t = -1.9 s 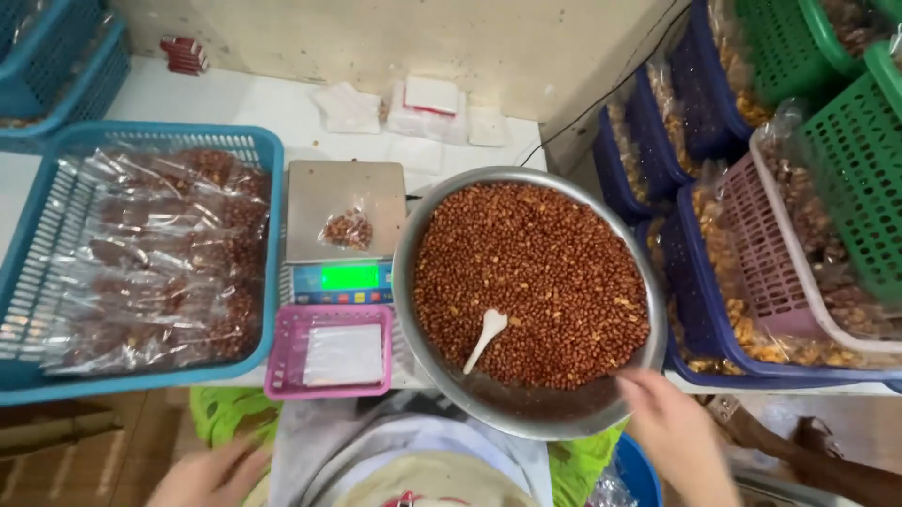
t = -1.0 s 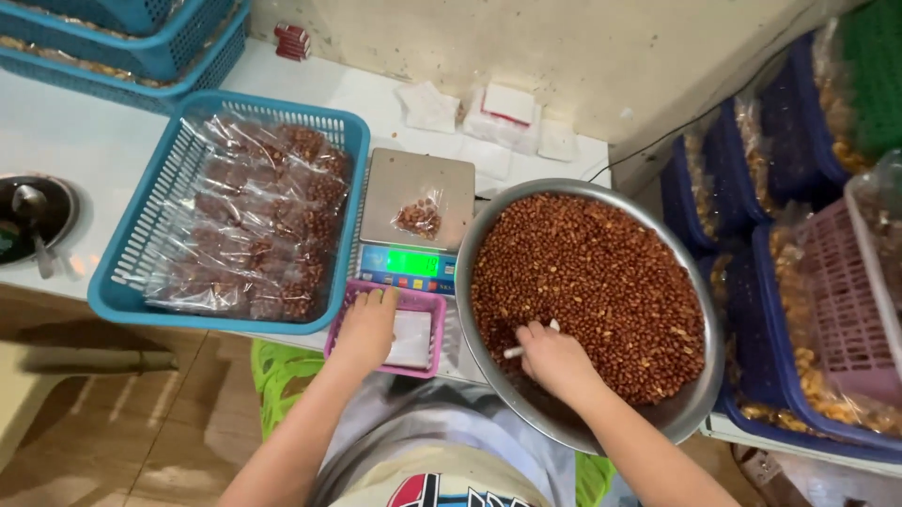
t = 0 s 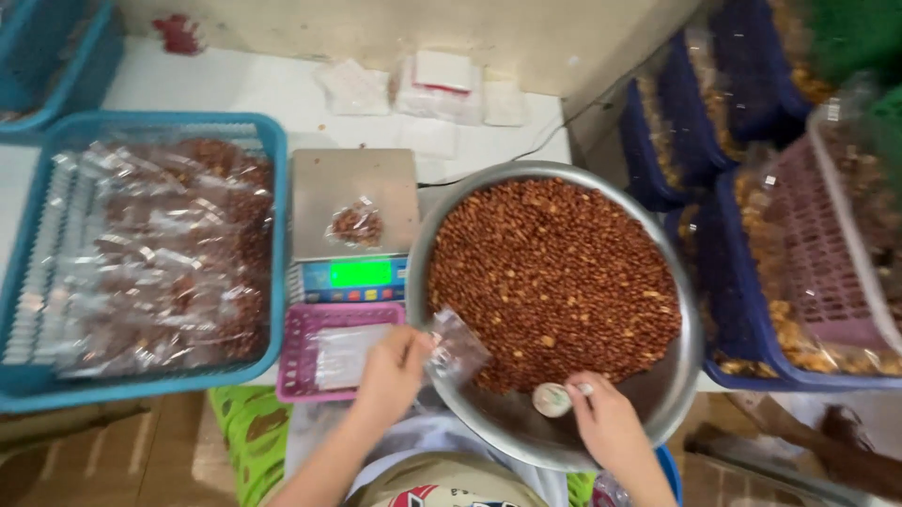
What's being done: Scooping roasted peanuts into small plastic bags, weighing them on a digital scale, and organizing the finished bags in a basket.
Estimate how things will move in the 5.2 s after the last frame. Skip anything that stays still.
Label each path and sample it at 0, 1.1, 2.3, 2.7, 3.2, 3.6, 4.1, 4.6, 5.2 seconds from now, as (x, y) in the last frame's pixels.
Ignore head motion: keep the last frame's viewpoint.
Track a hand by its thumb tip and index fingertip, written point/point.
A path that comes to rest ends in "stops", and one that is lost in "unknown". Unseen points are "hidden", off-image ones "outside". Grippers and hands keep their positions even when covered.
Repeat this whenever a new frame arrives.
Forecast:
white plastic spoon: (560, 399) (516, 331) (603, 317) (576, 329) (557, 327) (539, 338) (508, 320) (536, 330) (587, 328)
small pink basket: (342, 351) (342, 351) (342, 351) (342, 351) (342, 351) (342, 351) (361, 355) stops
small clear peanut bag: (355, 223) (355, 223) (355, 223) (355, 223) (219, 159) hidden hidden hidden hidden
small clear peanut bag: (457, 346) (343, 387) (536, 331) (353, 203) (352, 227) stops
left hand: (423, 340)/(422, 355) (322, 361)/(331, 377) (526, 331)/(530, 320) (362, 198)/(357, 194) (220, 152)/(215, 141) (359, 266)/(363, 276) (380, 339)/(380, 331) (384, 347)/(385, 339) (481, 335)/(475, 339)
right hand: (569, 389)/(565, 392) (518, 316)/(515, 336) (615, 360)/(599, 348) (607, 347)/(595, 335) (579, 328)/(576, 323) (546, 330)/(546, 328) (513, 309)/(502, 312) (571, 319)/(552, 320) (629, 325)/(608, 325)

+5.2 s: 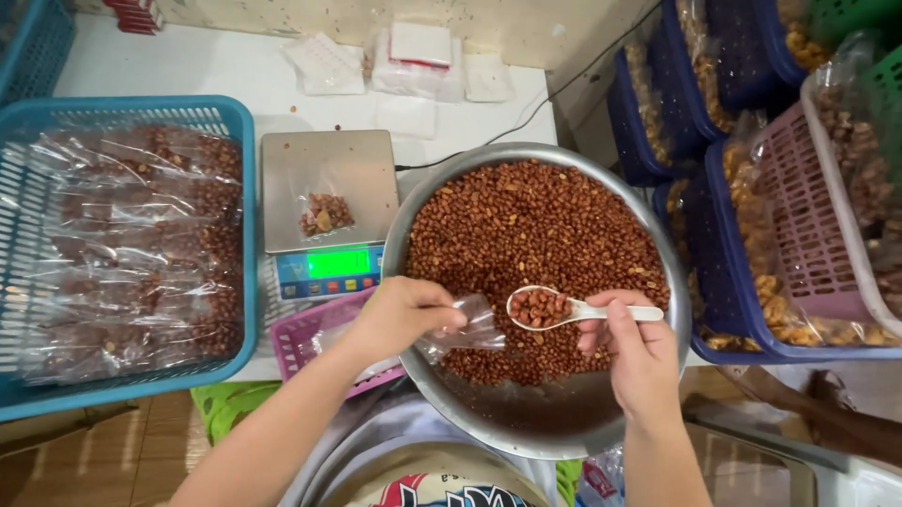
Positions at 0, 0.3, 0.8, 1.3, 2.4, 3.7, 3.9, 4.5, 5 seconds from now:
white plastic spoon: (571, 310) (532, 333) (538, 308) (482, 308) (569, 307) (579, 303) (570, 317) (537, 326) (503, 342)
small clear peanut bag: (326, 213) (326, 213) (326, 213) (315, 176) (407, 247) (474, 317) (499, 335) (331, 192) (327, 215)
small clear peanut bag: (465, 327) (511, 338) (328, 196) (323, 216) (323, 216) (323, 216) (323, 216) (323, 216) (394, 244)
left hand: (462, 321)/(456, 325) (513, 346)/(523, 317) (321, 193)/(330, 193) (307, 175)/(279, 153) (402, 230)/(412, 234) (467, 355)/(475, 294) (490, 372)/(501, 308) (331, 179)/(330, 177) (386, 222)/(377, 216)
right hand: (613, 305)/(593, 306) (561, 351)/(545, 350) (568, 316)/(561, 306) (500, 298)/(492, 303) (595, 332)/(584, 323) (613, 317)/(596, 306) (600, 355)/(584, 340) (563, 345)/(551, 334) (516, 332)/(518, 333)

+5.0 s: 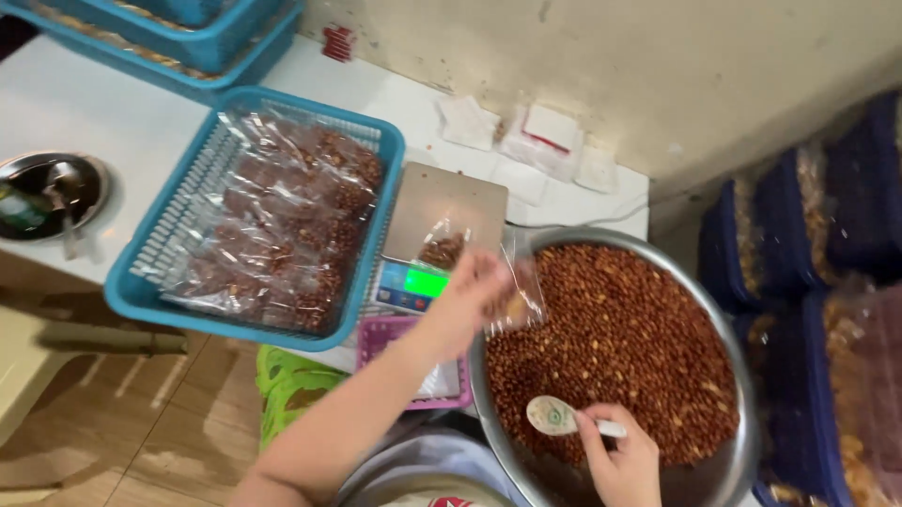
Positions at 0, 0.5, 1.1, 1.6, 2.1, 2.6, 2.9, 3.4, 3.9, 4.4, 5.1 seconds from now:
white plastic spoon: (568, 420) (575, 444) (580, 469) (621, 442) (571, 405) (559, 400) (552, 397) (541, 393) (549, 376) (572, 386) (626, 406)
small clear peanut bag: (444, 246) (444, 246) (444, 246) (444, 246) (437, 192) (228, 182) (231, 167) (250, 174) stops
small clear peanut bag: (513, 296) (558, 392) (559, 414) (529, 320) (447, 254) stops
small clear peanut bag: hidden hidden hidden hidden hidden hidden hidden hidden hidden (429, 336) (564, 402)
left hand: (510, 274)/(502, 267) (553, 399)/(576, 373) (567, 386)/(578, 409) (530, 308)/(537, 331) (419, 198)/(439, 190) (231, 165)/(221, 160) (274, 170)/(254, 158) (424, 365)/(435, 350) (418, 347)/(429, 340) (435, 328)/(437, 332) (572, 410)/(583, 379)
right hand: (585, 415)/(584, 417) (587, 434)/(575, 400) (591, 445)/(574, 404) (636, 431)/(641, 392) (584, 386)/(587, 373) unknown

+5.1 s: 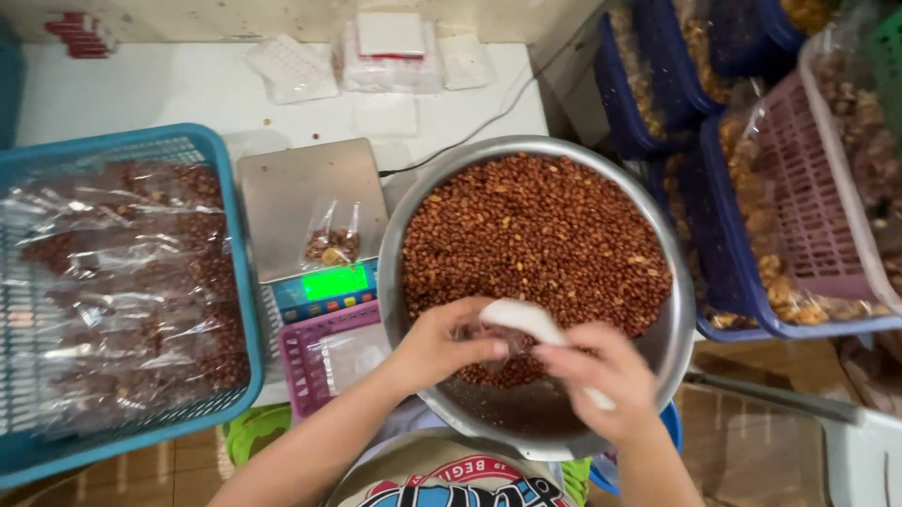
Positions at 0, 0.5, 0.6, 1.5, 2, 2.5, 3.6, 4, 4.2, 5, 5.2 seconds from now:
white plastic spoon: (543, 330) (553, 321) (554, 317) (512, 340) (488, 308) (539, 311) (467, 330) (491, 320) (505, 323) (544, 309) (510, 327)
small clear peanut bag: (333, 239) (333, 239) (246, 184) (67, 255) stops
small clear peanut bag: (493, 342) (311, 209) (323, 241) (323, 241) (323, 241) (323, 241) (269, 194) (366, 265) (386, 282) (322, 241) (301, 208)
small clear peanut bag: hidden hidden hidden hidden (332, 343) (437, 331) (306, 252) stops
left hand: (499, 350)/(504, 312) (320, 208)/(312, 190) (255, 199)/(255, 179) (362, 344)/(360, 331) (322, 338)/(335, 331) (431, 328)/(430, 328) (272, 204)/(256, 172) (370, 276)/(342, 240) (412, 311)/(393, 254) (335, 239)/(350, 244) (309, 210)/(303, 201)
right hand: (560, 361)/(543, 349) (578, 334)/(568, 330) (579, 330)/(568, 322) (506, 310)/(514, 328) (507, 293)/(498, 298) (570, 301)/(553, 303) (482, 328)/(476, 321) (511, 316)/(503, 316) (531, 317)/(520, 319) (570, 336)/(559, 323) (536, 346)/(525, 333)

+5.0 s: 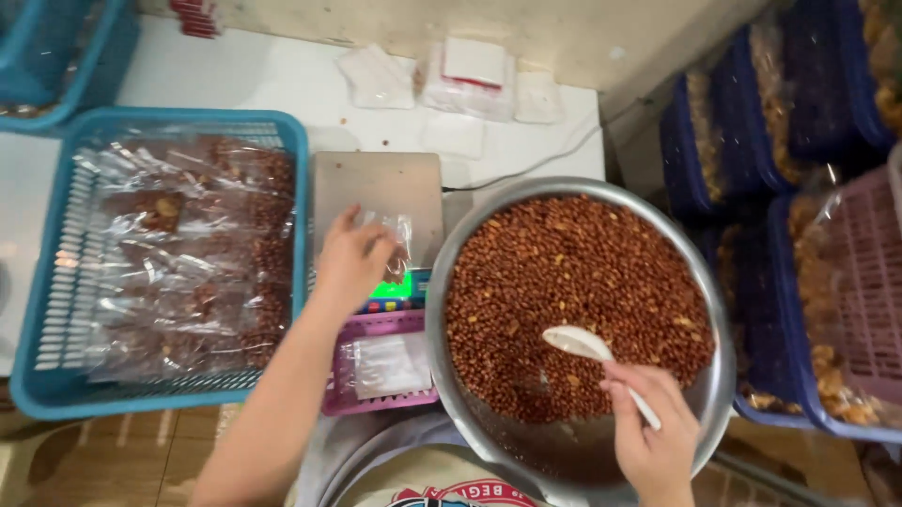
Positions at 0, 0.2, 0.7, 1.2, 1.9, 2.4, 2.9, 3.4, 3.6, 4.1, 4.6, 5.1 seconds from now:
white plastic spoon: (595, 352) (555, 362) (524, 382) (543, 412) (550, 434) (559, 405) (537, 410) (540, 399) (548, 411) (542, 423) (554, 417) (565, 404)
small clear peanut bag: (383, 242) (368, 207) (371, 238) (371, 238) (371, 238) (371, 238) (354, 190) (505, 334) (522, 366) (521, 388) (520, 391) (304, 216)
small clear peanut bag: (395, 262) (395, 262) (453, 269) (514, 365) (517, 378) (518, 380) (371, 251) stops
left hand: (395, 242)/(406, 250) (373, 210)/(368, 200) (440, 255)/(437, 248) (520, 369)/(536, 359) (530, 367)/(538, 372) (529, 361)/(536, 365) (366, 194)/(368, 179) (507, 322)/(503, 297) (530, 367)/(545, 340) (523, 380)/(548, 365) (534, 363)/(542, 379) (332, 240)/(334, 234)
right hand: (618, 384)/(608, 369) (579, 387)/(569, 371) (541, 377)/(540, 374) (552, 397)/(537, 366) (560, 414)/(541, 382) (568, 397)/(564, 351) (548, 399)/(547, 365) (551, 392)/(554, 355) (560, 400)/(550, 366) (552, 414)/(534, 390) (560, 409)/(545, 369) (574, 389)/(576, 352)

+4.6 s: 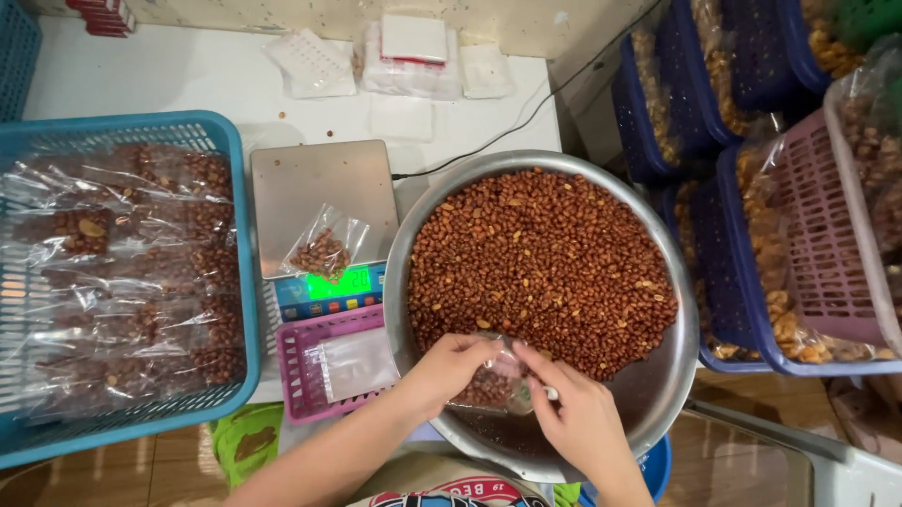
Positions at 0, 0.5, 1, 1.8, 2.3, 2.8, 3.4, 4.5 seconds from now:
white plastic spoon: (527, 396) (540, 380) (546, 335) (504, 316) (549, 325) (583, 319) (513, 358) (517, 406)
small clear peanut bag: (490, 375) (240, 220) (93, 231) stops
small clear peanut bag: (324, 248) (324, 248) (324, 248) (324, 248) (324, 248) (324, 248) (275, 168) (485, 364)
small clear peanut bag: hidden hidden hidden (352, 345) (453, 347) (440, 296) (317, 234) (317, 234)
left hand: (502, 345)/(513, 359) (274, 243)/(275, 236) (121, 236)/(78, 218) (336, 348)/(350, 333) (445, 341)/(441, 345) (439, 290)/(443, 295) (283, 177)/(263, 149) (489, 365)/(510, 348)
right hand: (532, 387)/(514, 349) (547, 364)/(546, 327) (553, 332)/(556, 324) (507, 303)/(497, 310) (580, 318)/(562, 319) (599, 357)/(590, 346) (529, 368)/(522, 358) (523, 387)/(506, 356)

